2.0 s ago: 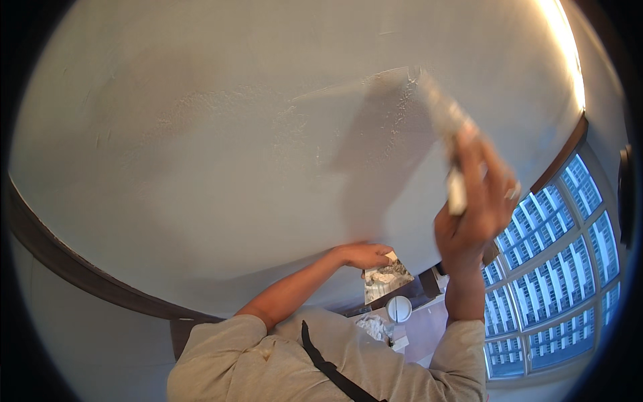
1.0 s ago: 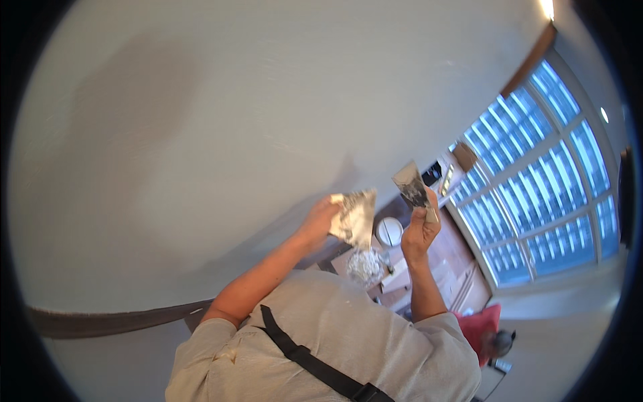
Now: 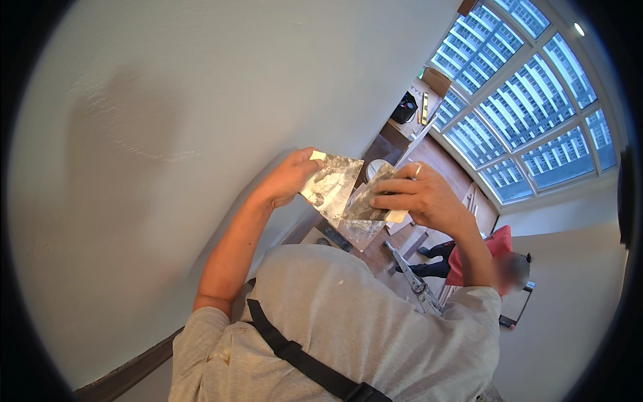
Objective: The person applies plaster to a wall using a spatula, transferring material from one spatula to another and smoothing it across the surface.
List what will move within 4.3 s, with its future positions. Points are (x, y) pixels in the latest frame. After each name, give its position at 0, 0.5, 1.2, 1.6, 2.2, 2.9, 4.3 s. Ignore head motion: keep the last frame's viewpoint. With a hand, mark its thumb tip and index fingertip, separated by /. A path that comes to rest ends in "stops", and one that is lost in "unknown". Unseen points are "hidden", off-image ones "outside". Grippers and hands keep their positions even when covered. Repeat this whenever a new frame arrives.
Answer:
plaster-stained metal spatula: (374, 198) (361, 198) outside (174, 40) (285, 144) (259, 62) outside
plaster-stained metal spatula: (331, 184) (327, 180) (307, 200) stops
left hand: (323, 164)/(333, 162) (313, 163)/(322, 161) (299, 185)/(309, 180) (300, 185)/(310, 181) (300, 189)/(309, 186) stops
right hand: (396, 201)/(373, 202) (386, 203)/(360, 200) outside (199, 71)/(160, 56) (296, 159)/(286, 145) (268, 84)/(244, 64) outside

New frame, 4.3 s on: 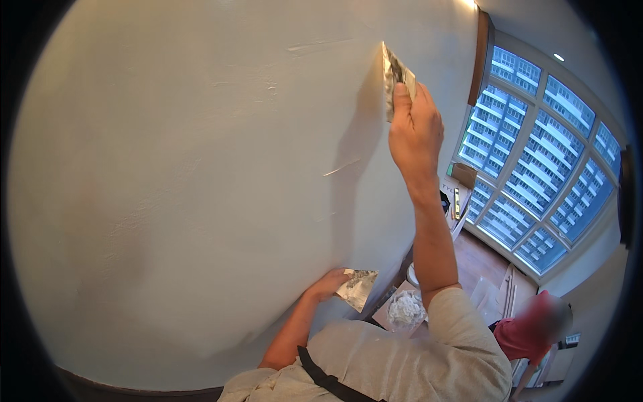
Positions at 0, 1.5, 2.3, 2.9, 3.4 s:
plaster-stained metal spatula: (397, 80) (447, 121) (308, 161) (419, 167) (423, 147)
right hand: (400, 87)/(402, 79) (448, 123)/(446, 121) (295, 195)/(319, 148) (417, 180)/(420, 163) (423, 152)/(425, 146)

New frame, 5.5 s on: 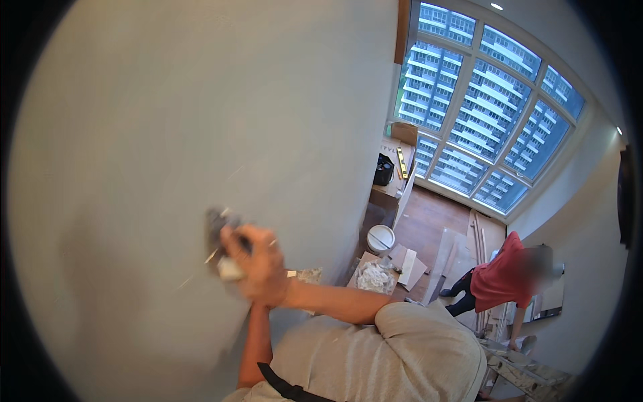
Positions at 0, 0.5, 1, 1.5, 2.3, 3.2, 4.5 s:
plaster-stained metal spatula: (226, 241) (266, 264) (335, 271) (340, 230) (327, 255) (231, 232) (153, 345)
plaster-stained metal spatula: (307, 275) (303, 295) (307, 259) (313, 266) hidden (286, 261) hidden
left hand: (290, 281)/(293, 275) (298, 275)/(304, 271) (293, 256)/(301, 249) (296, 253)/(303, 247) (306, 233)/(303, 234) (280, 273)/(278, 265) (284, 263)/(280, 260)
right hand: (231, 257)/(231, 226) (280, 277)/(264, 261) (334, 279)/(328, 272) (349, 224)/(334, 222) (330, 255)/(325, 247) (252, 249)/(238, 221) (172, 348)/(146, 356)

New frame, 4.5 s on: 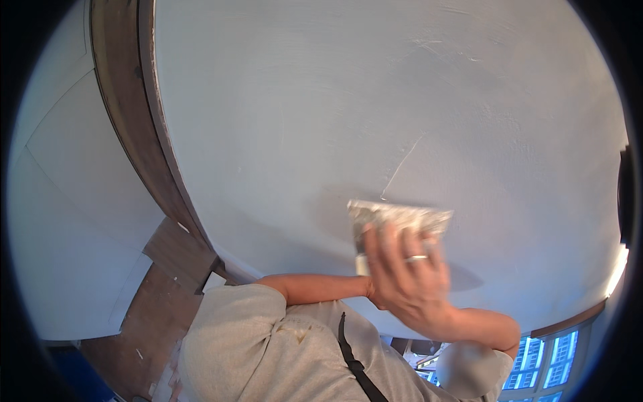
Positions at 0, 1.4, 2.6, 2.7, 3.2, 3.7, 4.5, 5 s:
plaster-stained metal spatula: (396, 229) (399, 173) (414, 255) (450, 256) (468, 190) (506, 226) (435, 272) (436, 201)
left hand: (398, 302)/(402, 299) (398, 304)/(400, 302) (394, 288)/(403, 291) (395, 290)/(402, 292) (391, 303)/(399, 302) (389, 297)/(396, 296) stops
right hand: (389, 248)/(375, 214) (391, 191)/(384, 164) (411, 278)/(405, 252) (448, 277)/(447, 247) (457, 206)/(465, 181) (504, 257)/(514, 233) (435, 286)/(439, 268) (437, 216)/(441, 192)

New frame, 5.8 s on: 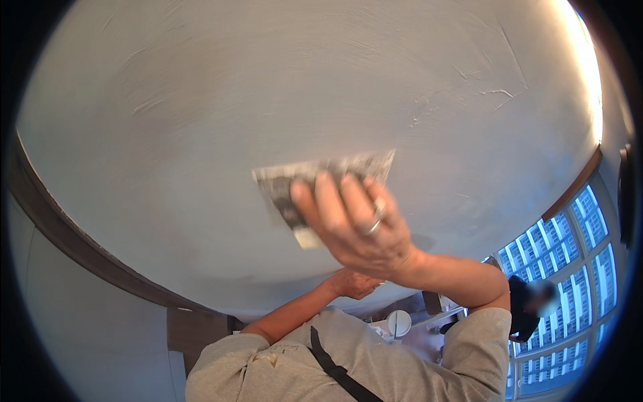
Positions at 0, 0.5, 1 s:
plaster-stained metal spatula: (320, 188) (546, 133) (366, 232)
right hand: (326, 202)/(310, 181) (524, 135)/(543, 104) (360, 246)/(354, 231)

